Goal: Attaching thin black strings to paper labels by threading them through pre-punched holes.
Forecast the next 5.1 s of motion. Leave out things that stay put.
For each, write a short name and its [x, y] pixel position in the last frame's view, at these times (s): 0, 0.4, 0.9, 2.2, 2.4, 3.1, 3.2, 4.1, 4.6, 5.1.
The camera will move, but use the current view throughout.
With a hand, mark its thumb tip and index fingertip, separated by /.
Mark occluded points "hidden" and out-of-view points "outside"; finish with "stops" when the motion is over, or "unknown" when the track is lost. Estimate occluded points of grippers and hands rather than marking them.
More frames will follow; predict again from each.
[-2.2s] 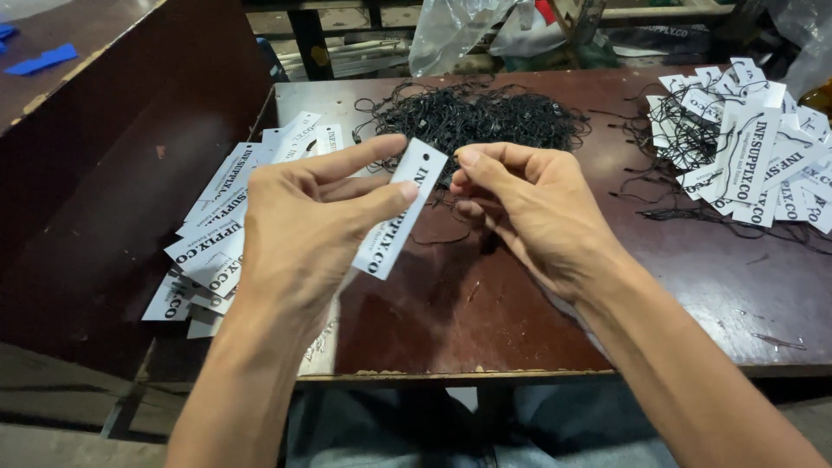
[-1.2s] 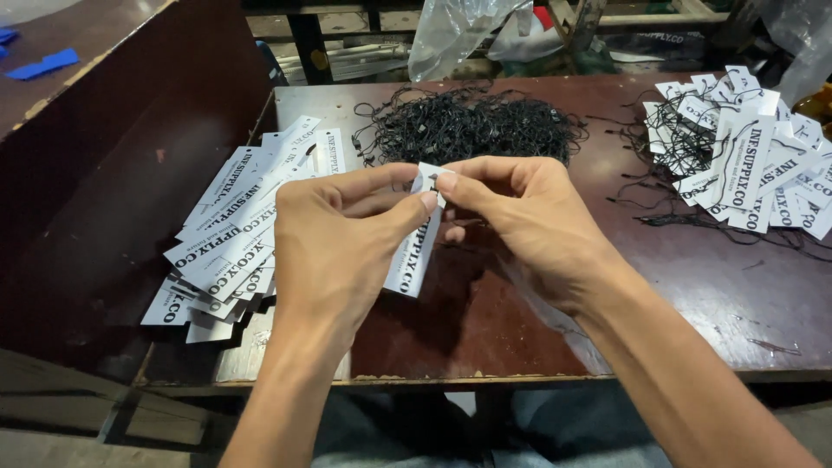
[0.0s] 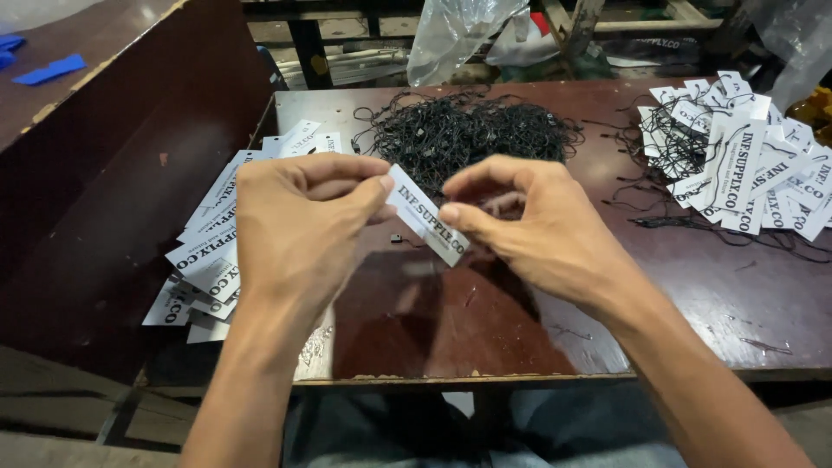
white printed paper label: [428, 214] [414, 222] [419, 227] [432, 194] [436, 181] [474, 158] [512, 146] [791, 142] [760, 139] [763, 156]
thin black string: [394, 214] [383, 196] [386, 171] [423, 230] [427, 235] [471, 194] [510, 187] [745, 180] [744, 188] hidden
left hand: [397, 183]/[397, 169] [378, 171]/[387, 176] [373, 162]/[378, 169] [416, 226]/[420, 226] [421, 229]/[428, 234] [461, 243]/[463, 237] [460, 239]/[458, 223] [425, 216]/[439, 227] [424, 220]/[438, 230] [424, 219]/[440, 236]
right hand: [447, 219]/[442, 205] [434, 240]/[420, 247] [434, 242]/[424, 247] [439, 210]/[440, 216] [445, 202]/[448, 201] [493, 195]/[489, 181] [530, 183]/[524, 166] [779, 157]/[797, 165] [760, 115]/[768, 128] [466, 163]/[462, 167]

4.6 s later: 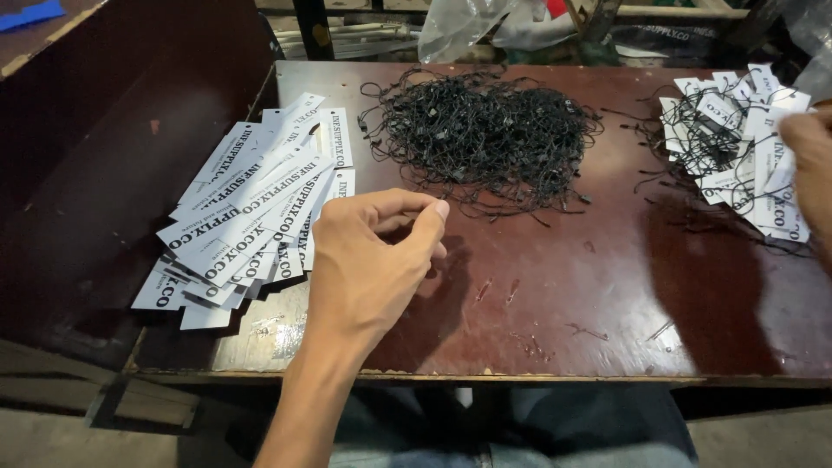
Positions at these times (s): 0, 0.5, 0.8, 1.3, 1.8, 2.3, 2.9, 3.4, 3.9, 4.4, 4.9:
white printed paper label: [784, 138] [803, 154] stops
thin black string: hidden [480, 150] [510, 129] [530, 121] [522, 147] [509, 200] [491, 173] [455, 132] [454, 135] [435, 128] [422, 117]
left hand: [440, 208]/[453, 219] [441, 206]/[456, 226] [443, 208]/[457, 224] [437, 208]/[453, 221] [465, 195]/[470, 158] [521, 221]/[509, 180] [483, 155]/[482, 153] [451, 104]/[451, 104] [446, 111]/[447, 114] [422, 104]/[422, 106] [401, 90]/[405, 92]
right hand: [785, 113]/[792, 127] [482, 148]/[477, 152] [509, 118]/[515, 110] [536, 115]/[536, 102] [515, 139]/[531, 134] [494, 194]/[517, 178] [506, 184]/[508, 168] [475, 170]/[490, 116] [489, 142]/[496, 111] [509, 127]/[509, 111] [512, 139]/[505, 118]

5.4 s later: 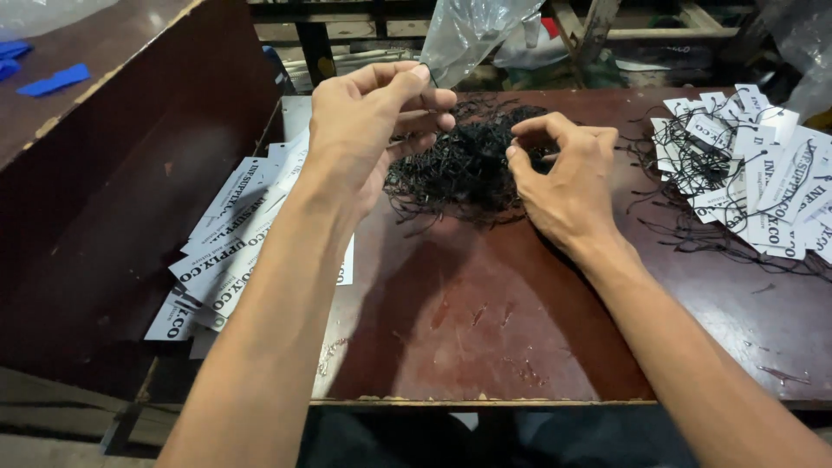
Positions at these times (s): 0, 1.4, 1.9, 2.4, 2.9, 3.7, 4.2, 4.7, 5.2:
white printed paper label: hidden hidden hidden hidden [246, 237] [284, 209] [303, 195] [402, 184] [449, 225]
thin black string: [430, 101] [398, 94] [343, 73] [318, 78] [452, 178] [454, 212] [442, 224] [449, 221] [469, 205]
left hand: [423, 71]/[424, 79] [401, 70]/[387, 52] [341, 44]/[324, 27] [319, 55]/[302, 40] [449, 142]/[439, 129] [342, 194]/[329, 164] [308, 202]/[298, 173] [419, 179]/[396, 162] [466, 195]/[442, 168]
right hand: [513, 149]/[511, 135] [479, 151]/[467, 123] [487, 153]/[480, 151] [521, 162]/[492, 144] [468, 114]/[449, 175] [455, 184]/[458, 171] [448, 195]/[464, 182] [454, 198]/[456, 170] [473, 168]/[466, 166]

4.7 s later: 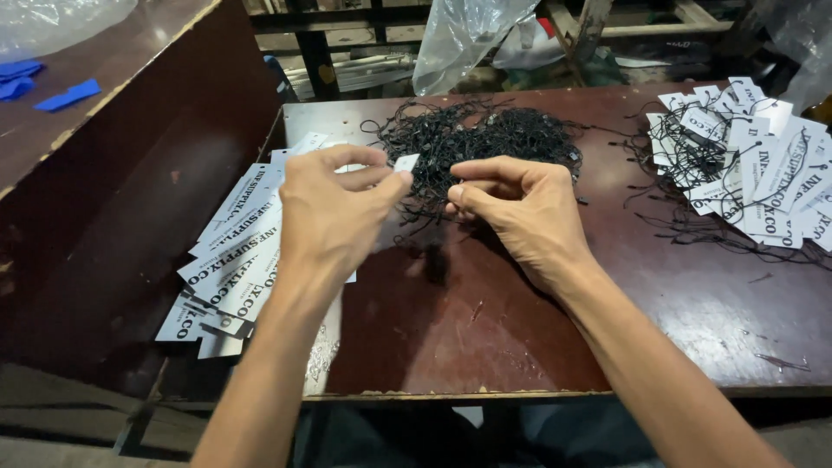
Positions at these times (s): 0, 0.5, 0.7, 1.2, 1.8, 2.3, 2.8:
white printed paper label: [394, 182] [439, 219] [448, 217] [456, 214] [470, 223] [438, 219] [439, 211]
thin black string: [445, 218] [464, 203] [472, 203] [475, 198] [439, 207] [408, 234] [400, 201]
left hand: [414, 178]/[391, 163] [459, 192]/[436, 167] [472, 187]/[449, 162] [470, 184]/[452, 157] [442, 186]/[445, 181] [398, 183]/[408, 181] [391, 159]/[390, 170]
right hand: [449, 196]/[451, 169] [467, 166]/[460, 166] [469, 162]/[463, 165] [474, 158]/[468, 171] [447, 177]/[431, 175] [466, 206]/[458, 207] [461, 222]/[455, 224]

